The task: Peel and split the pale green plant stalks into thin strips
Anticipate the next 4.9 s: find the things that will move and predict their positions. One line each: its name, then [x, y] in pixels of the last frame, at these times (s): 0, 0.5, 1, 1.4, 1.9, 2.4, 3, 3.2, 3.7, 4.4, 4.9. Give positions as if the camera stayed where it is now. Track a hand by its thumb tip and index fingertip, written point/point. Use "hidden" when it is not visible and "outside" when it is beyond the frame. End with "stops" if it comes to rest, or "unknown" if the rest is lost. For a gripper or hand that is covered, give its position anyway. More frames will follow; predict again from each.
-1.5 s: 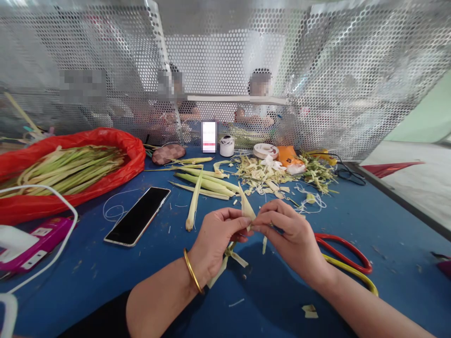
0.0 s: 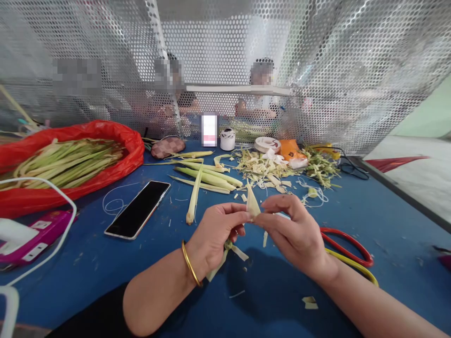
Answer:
left hand: [258, 213]/[253, 213] [258, 214]/[255, 214] [258, 213]/[257, 214] [262, 217]/[260, 212] [261, 212]/[258, 211] [261, 218]/[261, 215] [260, 215]/[257, 216] [260, 215]/[257, 216] [258, 214]/[259, 219] [257, 214]/[261, 220] [258, 212]/[256, 226]
right hand: [267, 217]/[254, 219] [264, 215]/[256, 219] [263, 213]/[262, 219] [260, 212]/[265, 203] [261, 212]/[268, 205] [260, 213]/[266, 206] [264, 216]/[254, 213] [266, 215]/[257, 218] [262, 212]/[261, 218] [258, 210]/[261, 219] [269, 215]/[258, 219]

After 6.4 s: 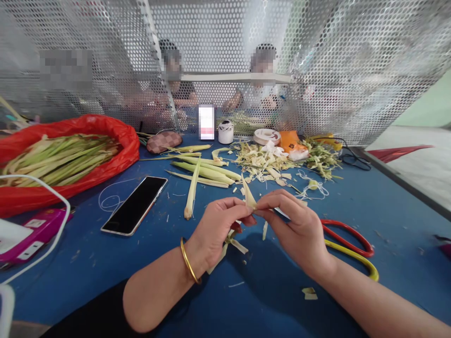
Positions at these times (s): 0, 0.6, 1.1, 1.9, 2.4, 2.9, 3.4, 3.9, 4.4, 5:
pale tapered husk strip: [250, 199] [250, 200] [251, 202] [257, 203] [260, 206] [253, 202] [251, 202] [248, 200] [253, 201] [253, 202]
left hand: [254, 207]/[251, 218] [256, 205]/[255, 217] [256, 209]/[255, 213] [257, 216]/[254, 215] [256, 221]/[253, 221] [253, 214]/[254, 216] [259, 208]/[253, 214] [260, 207]/[253, 209] [256, 209]/[254, 207] [255, 210]/[254, 208]
right hand: [262, 208]/[257, 211] [259, 208]/[260, 215] [257, 207]/[258, 214] [254, 214]/[259, 217] [254, 209]/[263, 217] [253, 212]/[255, 213] [256, 210]/[260, 210] [258, 207]/[257, 214] stops

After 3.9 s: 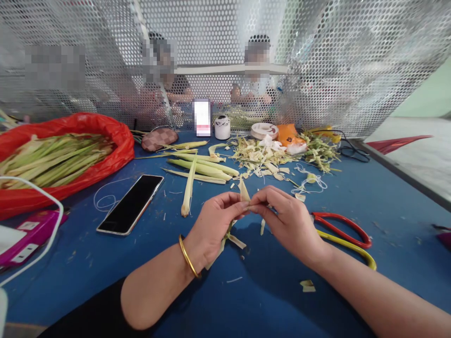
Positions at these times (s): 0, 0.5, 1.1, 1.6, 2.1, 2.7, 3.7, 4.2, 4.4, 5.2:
right hand: [255, 203]/[253, 210] [256, 205]/[257, 208] [254, 203]/[255, 200] [257, 206]/[252, 209] [256, 202]/[257, 206] [250, 203]/[251, 205] [259, 203]/[251, 210] [253, 206]/[254, 211] [254, 204]/[256, 210] [258, 201]/[253, 206]

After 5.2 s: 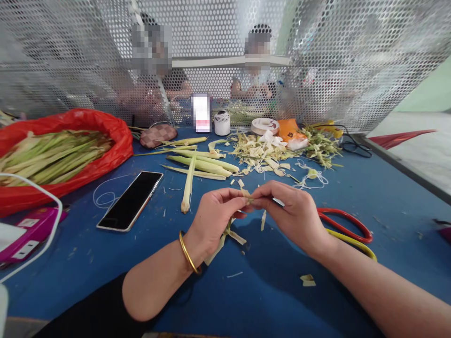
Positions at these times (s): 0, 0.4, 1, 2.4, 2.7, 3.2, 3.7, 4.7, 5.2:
left hand: [251, 199]/[252, 201] [252, 205]/[258, 205] [251, 199]/[254, 197] [252, 200]/[255, 198] [251, 197]/[254, 200] [256, 196]/[258, 199] [254, 198]/[259, 201] [256, 200]/[261, 198] [256, 200]/[259, 209]
right hand: [258, 197]/[253, 202] [255, 197]/[260, 204] [257, 197]/[255, 202] [258, 197]/[256, 201] [257, 196]/[253, 191] [260, 194]/[250, 186] [258, 198]/[245, 191] [257, 200]/[247, 198] [257, 198]/[246, 196]

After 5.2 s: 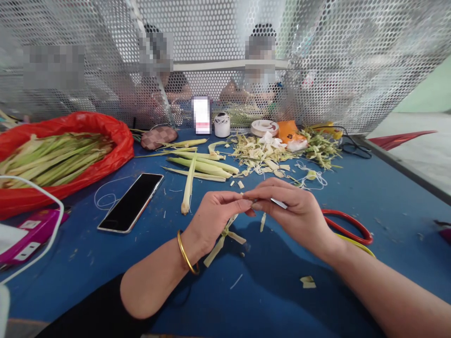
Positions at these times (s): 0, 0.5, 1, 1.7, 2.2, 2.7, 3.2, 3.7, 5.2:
pale tapered husk strip: [252, 201] [250, 202] [251, 203] [248, 195] [248, 197] [258, 197] [245, 215] [253, 200] [241, 213]
knotted cross-shaped husk piece: [225, 231] [225, 231] [225, 231] [225, 231] [229, 226] [240, 192] [244, 214] [241, 214] [237, 215]
left hand: [255, 201]/[258, 211] [252, 198]/[258, 213] [252, 198]/[256, 209] [242, 185]/[240, 184] [230, 227]/[232, 235] [239, 195]/[234, 188] [242, 203]/[242, 214] [246, 213]/[244, 209] [242, 206]/[244, 208]
right hand: [257, 199]/[245, 197] [259, 198]/[252, 204] [256, 198]/[252, 204] [260, 195]/[256, 200] [254, 196]/[253, 202] [260, 194]/[259, 202] [257, 214]/[256, 225] [261, 196]/[260, 203] [246, 215]/[242, 221]

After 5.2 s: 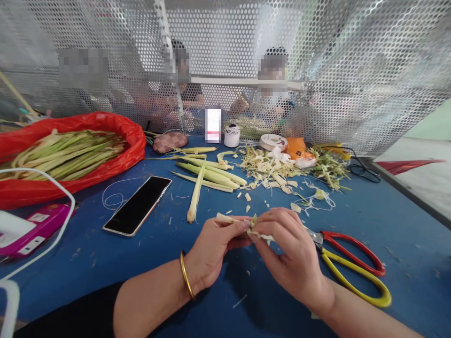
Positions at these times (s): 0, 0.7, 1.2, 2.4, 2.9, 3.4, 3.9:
left hand: [254, 221]/[254, 223] [261, 230]/[259, 228] [262, 228]/[252, 218] [249, 234]/[256, 230] [258, 222]/[256, 230] [254, 225]/[252, 227] [251, 227]/[250, 226]
right hand: [257, 231]/[253, 237] [257, 220]/[259, 220] [257, 221]/[259, 230] [257, 228]/[256, 234] [261, 226]/[259, 231] [258, 226]/[249, 222] [262, 227]/[251, 228]

